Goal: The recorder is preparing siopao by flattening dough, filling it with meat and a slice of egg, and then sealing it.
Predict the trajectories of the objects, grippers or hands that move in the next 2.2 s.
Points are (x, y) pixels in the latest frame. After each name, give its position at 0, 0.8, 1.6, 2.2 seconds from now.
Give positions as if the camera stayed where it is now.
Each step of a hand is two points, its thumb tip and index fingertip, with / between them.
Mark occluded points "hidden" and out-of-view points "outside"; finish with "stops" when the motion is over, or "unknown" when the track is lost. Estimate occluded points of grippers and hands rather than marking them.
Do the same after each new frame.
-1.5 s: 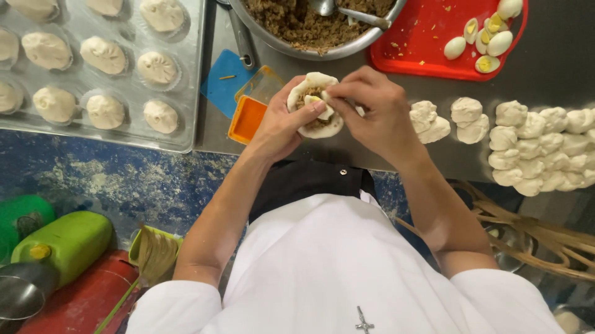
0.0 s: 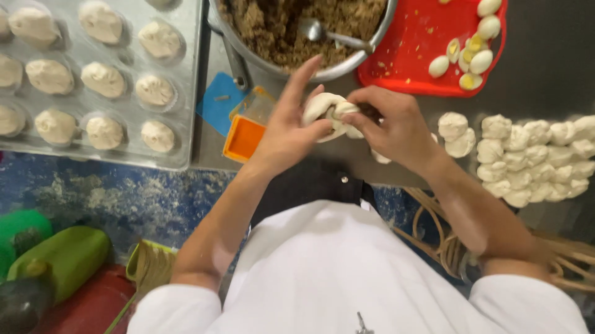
white siopao bun with meat and egg filling: (330, 116) (338, 101) (335, 103) (339, 117)
left hand: (325, 124)/(318, 68) (316, 101)/(327, 81) (327, 118)/(337, 79) (327, 88)/(363, 82)
right hand: (346, 118)/(348, 100) (348, 108)/(359, 100) (352, 116)/(362, 99) (351, 127)/(357, 106)

